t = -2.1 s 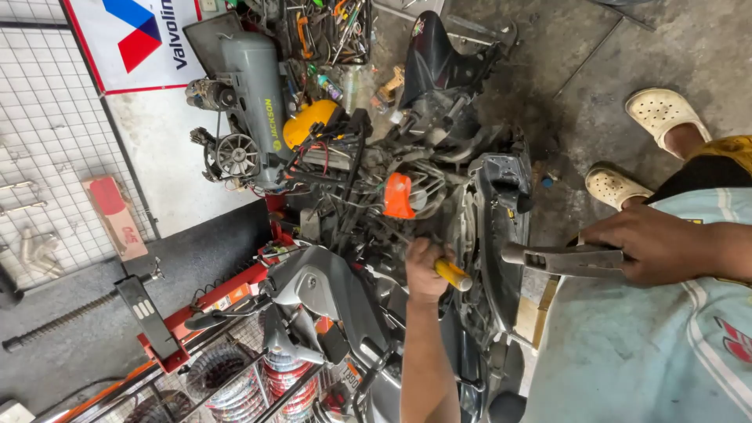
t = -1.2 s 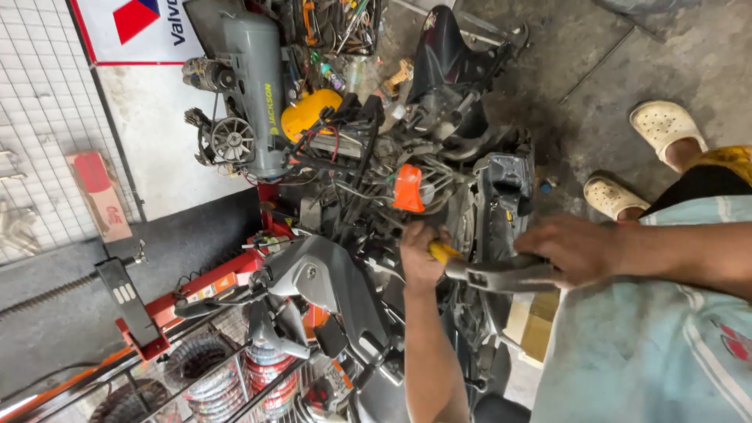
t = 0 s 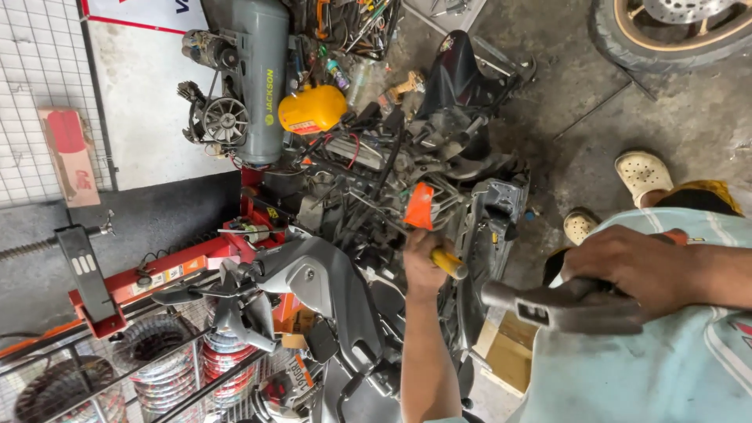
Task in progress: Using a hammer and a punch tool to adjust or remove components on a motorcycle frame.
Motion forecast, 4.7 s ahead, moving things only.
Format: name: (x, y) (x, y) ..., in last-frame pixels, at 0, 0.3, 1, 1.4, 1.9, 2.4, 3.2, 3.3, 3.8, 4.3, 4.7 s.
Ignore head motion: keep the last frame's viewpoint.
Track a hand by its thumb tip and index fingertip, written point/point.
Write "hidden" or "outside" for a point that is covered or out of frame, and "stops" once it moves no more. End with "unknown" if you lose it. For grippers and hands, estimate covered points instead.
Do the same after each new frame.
claw hammer: (570, 305) (488, 268) (542, 304) (526, 281) (548, 282) (544, 304) (529, 304) (534, 305) (549, 317) (543, 353) (544, 347)
yellow-handled screwdriver (punch): (430, 250) (418, 248) (423, 241) (429, 264) (444, 261) (442, 277) (454, 280) (444, 266) (436, 277) (398, 266) (430, 279)
left hand: (449, 242)/(449, 252) (439, 237)/(432, 251) (433, 231)/(432, 242) (439, 250)/(439, 264) (461, 254)/(459, 260) (459, 264)/(451, 280) (475, 267)/(466, 285) (469, 260)/(458, 270) (453, 264)/(444, 281) (450, 266)/(444, 284) (456, 267)/(447, 286)
right hand: (573, 297)/(582, 297) (504, 277)/(505, 261) (546, 309)/(561, 300) (544, 284)/(541, 273) (574, 290)/(567, 276) (570, 311)/(557, 299) (558, 327)/(537, 289) (552, 331)/(539, 295) (567, 336)/(552, 306) (544, 361)/(564, 352) (550, 347)/(565, 344)

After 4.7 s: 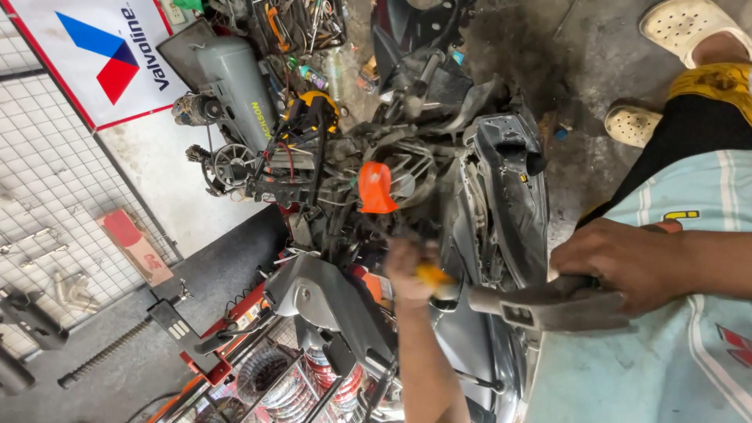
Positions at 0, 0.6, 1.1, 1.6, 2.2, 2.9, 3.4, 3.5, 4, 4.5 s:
claw hammer: (558, 305) (539, 310) (537, 342) (564, 278) (558, 292) (499, 268) (562, 252) (567, 231) (587, 296) (501, 217)
yellow-handled screwdriver (punch): (414, 264) (423, 266) (410, 263) (437, 251) (426, 243) (421, 234) (427, 244) (439, 239) (415, 231) (411, 225)
left hand: (439, 241)/(435, 265) (439, 247)/(434, 268) (426, 242)/(423, 266) (457, 233)/(450, 255) (441, 223)/(438, 245) (436, 214)/(435, 232) (446, 223)/(445, 236) (459, 223)/(454, 242) (429, 210)/(427, 230) (431, 213)/(431, 209)
right hand: (564, 305)/(584, 294) (541, 304)/(546, 288) (531, 333)/(544, 310) (571, 287)/(595, 278) (568, 294)/(589, 288) (515, 269)/(520, 270) (569, 266)/(583, 248) (586, 244)/(568, 232) (580, 309)/(570, 297) (519, 233)/(505, 222)

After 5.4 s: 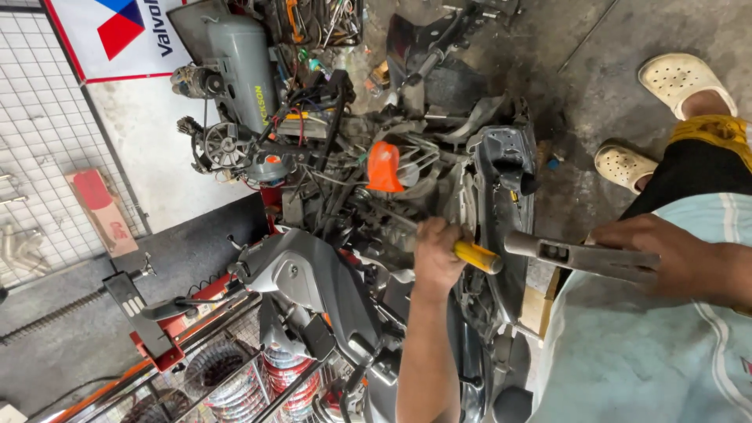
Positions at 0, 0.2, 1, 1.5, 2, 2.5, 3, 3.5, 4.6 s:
claw hammer: (582, 256) (579, 260) (559, 313) (560, 254) (562, 269) (584, 305) (566, 310) (530, 289) (567, 281)
yellow-handled screwdriver (punch): (447, 244) (441, 237) (428, 243) (441, 241) (438, 237) (441, 241) (432, 243) (420, 236) (443, 237)
left hand: (477, 236)/(465, 246) (474, 229)/(459, 237) (444, 223)/(438, 239) (470, 226)/(454, 239) (471, 228)/(451, 237) (472, 228)/(453, 246) (455, 225)/(449, 239) (433, 215)/(430, 231) (475, 229)/(458, 235)
right hand: (591, 294)/(594, 272) (589, 295)/(599, 279) (550, 306)/(552, 302) (572, 270)/(578, 270) (570, 305)/(580, 284) (574, 304)/(573, 300) (552, 296)/(563, 296) (541, 260)/(525, 284) (582, 323)/(582, 295)

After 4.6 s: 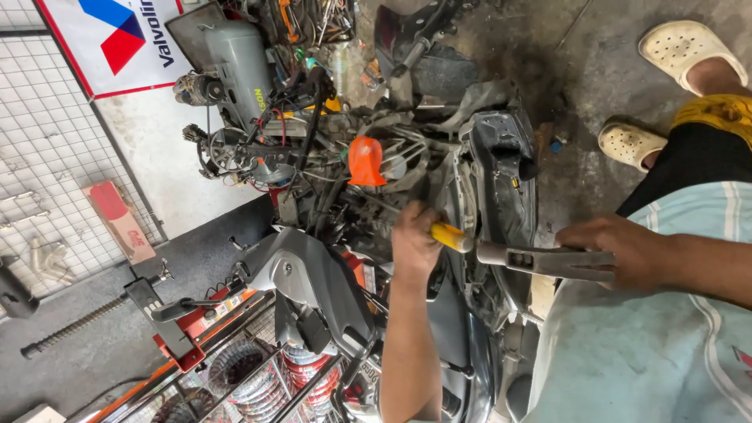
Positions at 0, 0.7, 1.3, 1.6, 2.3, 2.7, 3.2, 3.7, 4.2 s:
claw hammer: (549, 261) (525, 267) (477, 254) (539, 243) (542, 247) (543, 244) (541, 279) (516, 266) (539, 240)
yellow-handled screwdriver (punch): (425, 226) (415, 228) (387, 227) (426, 237) (424, 229) (426, 231) (428, 237) (412, 227) (431, 239)
left hand: (456, 215)/(440, 222) (438, 216)/(426, 229) (408, 210)/(401, 223) (443, 236)/(440, 236) (452, 225)/(439, 233) (456, 228)/(441, 233) (449, 229)/(441, 231) (426, 216)/(421, 220) (451, 227)/(441, 233)
right hand: (565, 302)/(565, 273) (529, 267)/(543, 261) (495, 261)/(503, 249) (572, 253)/(568, 250) (562, 261)/(561, 253) (557, 261)/(561, 256) (549, 276)/(534, 251) (526, 271)/(536, 260) (573, 260)/(549, 236)

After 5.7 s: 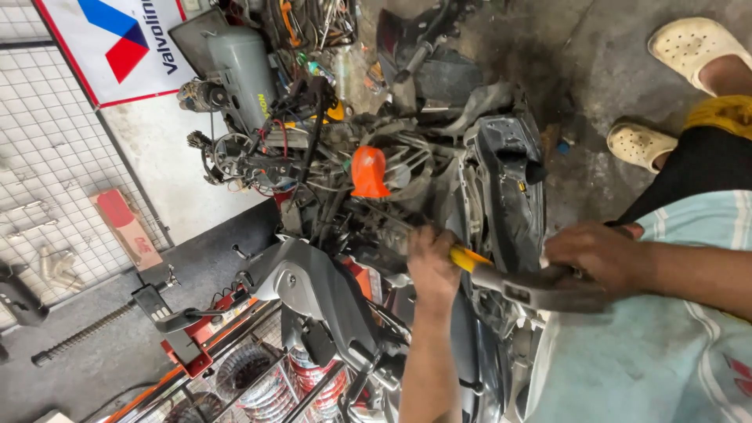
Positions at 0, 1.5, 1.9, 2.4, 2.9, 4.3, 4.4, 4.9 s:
claw hammer: (550, 287) (581, 299) (575, 303) (586, 299) (577, 301) (581, 293) stops
yellow-handled screwdriver (punch): (444, 249) (445, 248) (452, 259) (459, 256) (453, 254) (420, 243) (418, 244) (427, 241)
left hand: (463, 236)/(451, 244) (460, 236)/(453, 251) (463, 247)/(463, 262) (465, 259)/(465, 256) (475, 247)/(466, 253) (433, 220)/(431, 240) (430, 221)/(430, 236) (456, 231)/(438, 232)
right hand: (547, 283)/(570, 277) (583, 298)/(578, 281) (582, 302)/(579, 286) (597, 297)/(586, 285) (585, 297)/(583, 281) (575, 292)/(594, 274) (572, 290)/(595, 280) (571, 281)/(579, 279)

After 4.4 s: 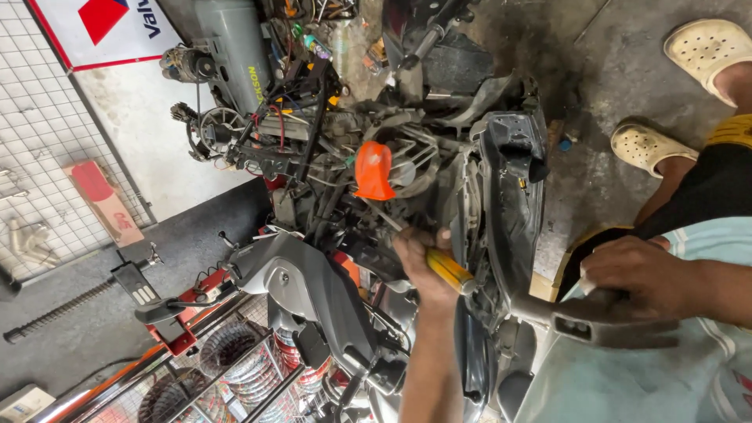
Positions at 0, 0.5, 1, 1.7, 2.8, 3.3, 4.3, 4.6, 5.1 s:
claw hammer: (597, 316) (594, 317) (596, 317) (586, 316) (586, 283) (593, 304) (566, 279) (565, 278) (529, 260)
yellow-handled screwdriver (punch): (423, 250) (432, 247) (436, 246) (439, 249) (433, 254) (433, 242) (424, 235) (414, 224) (429, 232)
left hand: (436, 226)/(436, 243) (464, 238)/(444, 238) (453, 230)/(431, 233) (473, 233)/(451, 244) (457, 234)/(444, 254) (455, 223)/(445, 241) (442, 223)/(436, 234) (435, 214)/(421, 228) (440, 242)/(438, 220)
right hand: (582, 308)/(607, 299) (583, 299)/(590, 297) (578, 308)/(581, 299) (598, 308)/(567, 278) (593, 298)/(615, 286) (585, 307)/(588, 297) (572, 296)/(576, 290) (590, 297)/(552, 276) (562, 271)/(551, 266)

